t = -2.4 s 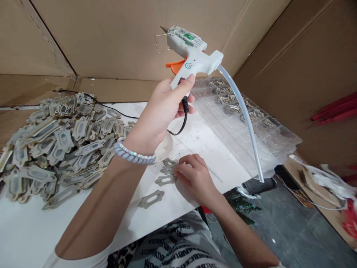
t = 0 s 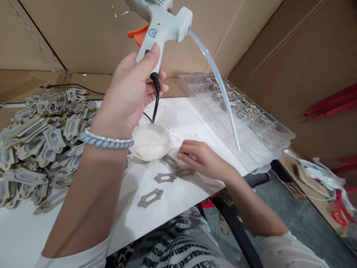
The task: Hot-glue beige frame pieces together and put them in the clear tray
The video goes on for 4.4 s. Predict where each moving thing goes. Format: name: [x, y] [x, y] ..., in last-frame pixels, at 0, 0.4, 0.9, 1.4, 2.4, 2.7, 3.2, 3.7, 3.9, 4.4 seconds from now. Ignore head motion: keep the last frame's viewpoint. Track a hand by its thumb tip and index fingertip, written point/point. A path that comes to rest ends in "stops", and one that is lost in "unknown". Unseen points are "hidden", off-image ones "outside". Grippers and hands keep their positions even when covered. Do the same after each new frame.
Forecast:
white hot glue gun: [159, 21] [162, 27] [165, 33] [165, 36] [165, 40] [166, 42] [167, 43] [172, 47] [171, 48] [169, 46]
left hand: [159, 45]/[161, 56] [160, 47]/[163, 59] [162, 49]/[166, 60] [163, 54]/[167, 63] [160, 52]/[165, 63] [162, 53]/[165, 62] [162, 53]/[166, 66] [164, 58]/[170, 69] stops
right hand: [177, 153]/[186, 164] [183, 171]/[190, 176] [182, 170]/[191, 177] [184, 169]/[182, 174] [184, 190]/[180, 179] [191, 208]/[186, 204] [180, 183]/[177, 186] [168, 179]/[171, 183] [168, 180]/[169, 182] [176, 180]/[168, 179]

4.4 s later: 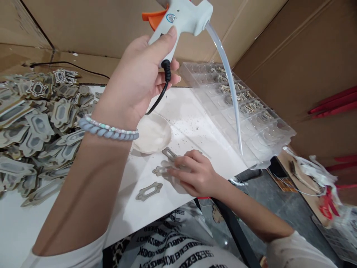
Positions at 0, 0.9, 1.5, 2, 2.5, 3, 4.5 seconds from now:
white hot glue gun: [179, 13] [178, 12] [176, 11] [175, 7] [174, 6] [173, 8] [174, 12]
left hand: [171, 33]/[177, 46] [169, 29]/[178, 42] [168, 29]/[176, 44] [167, 27]/[175, 42] [167, 28]/[175, 42] [166, 27]/[173, 41] [168, 28]/[173, 44]
right hand: [177, 174]/[168, 172] [181, 172]/[169, 168] [173, 173]/[166, 170] [152, 141]/[152, 136] [149, 127]/[148, 134] [182, 146]/[180, 149] [177, 153]/[169, 149]

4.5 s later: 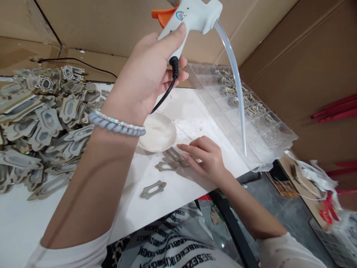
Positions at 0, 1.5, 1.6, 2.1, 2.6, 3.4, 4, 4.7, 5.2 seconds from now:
right hand: [182, 152]/[174, 148] [168, 131]/[171, 130] [175, 131]/[176, 131] [201, 153]/[195, 155] [202, 153]/[195, 154] [201, 152]/[194, 154] [205, 154]/[196, 153] [197, 150]/[191, 145] [155, 139]/[155, 134]

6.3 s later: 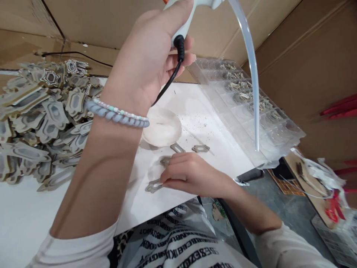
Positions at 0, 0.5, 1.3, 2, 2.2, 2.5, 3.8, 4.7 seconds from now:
white hot glue gun: [189, 9] [188, 20] outside [272, 16] [299, 14] [287, 32] [226, 103] [190, 143]
beige frame piece: [156, 185] [156, 185] [156, 185] [156, 185] [156, 185] [155, 184] [135, 99] [136, 106]
left hand: outside/[188, 22] [182, 2]/[185, 23] outside/[235, 23] [233, 73]/[226, 79] [167, 173]/[160, 166] [159, 187]/[154, 179] [149, 92]/[128, 100] [143, 98]/[131, 110]
right hand: [162, 181]/[161, 186] [157, 184]/[157, 190] [229, 112]/[223, 95] [231, 56]/[203, 68] [248, 60]/[228, 71] [242, 72]/[234, 86] [200, 115]/[195, 114] [190, 125]/[183, 134]

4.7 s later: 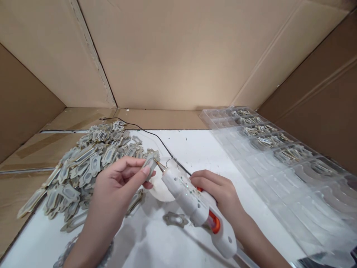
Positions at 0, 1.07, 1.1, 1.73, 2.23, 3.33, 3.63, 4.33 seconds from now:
white hot glue gun: [194, 206] [197, 206] [197, 206] [209, 179] [228, 162] stops
beige frame piece: [150, 164] [150, 164] [150, 164] [147, 159] [161, 167] [158, 166] [157, 164] [159, 167]
left hand: [151, 166]/[145, 169] [150, 167]/[143, 169] [150, 167]/[143, 169] [151, 161]/[141, 162] [158, 167]/[158, 166] [161, 170]/[157, 153] [162, 170]/[148, 141] [170, 175]/[146, 159]
right hand: [194, 185]/[188, 192] [195, 186]/[190, 197] [195, 186]/[191, 197] [204, 180]/[208, 189] [203, 170]/[205, 175] [205, 171]/[210, 175] stops

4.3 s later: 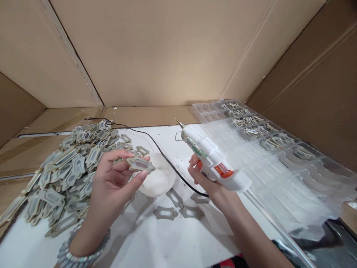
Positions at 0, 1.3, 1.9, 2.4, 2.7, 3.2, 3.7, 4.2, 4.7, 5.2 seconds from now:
white hot glue gun: [210, 156] [207, 159] [204, 156] [197, 191] [191, 200] [186, 197] [186, 197] [186, 196] [187, 195] [191, 180]
beige frame piece: [141, 165] [164, 188] [168, 183] [139, 166] [134, 162] [134, 162] [135, 162] stops
left hand: [153, 172]/[127, 158] [174, 191]/[159, 172] [164, 186]/[169, 187] [135, 172]/[136, 175] [129, 171]/[132, 173] [131, 172]/[135, 173] [132, 174]/[134, 173] [132, 173]/[134, 173] [132, 173]/[135, 174] [134, 171]/[138, 174]
right hand: [188, 166]/[194, 167] [179, 176]/[184, 177] [180, 174]/[185, 173] [185, 185]/[182, 191] [182, 190]/[177, 197] [180, 188]/[179, 199] [180, 191]/[182, 201] [181, 190]/[182, 200] [183, 194]/[187, 201] [184, 183]/[196, 190]

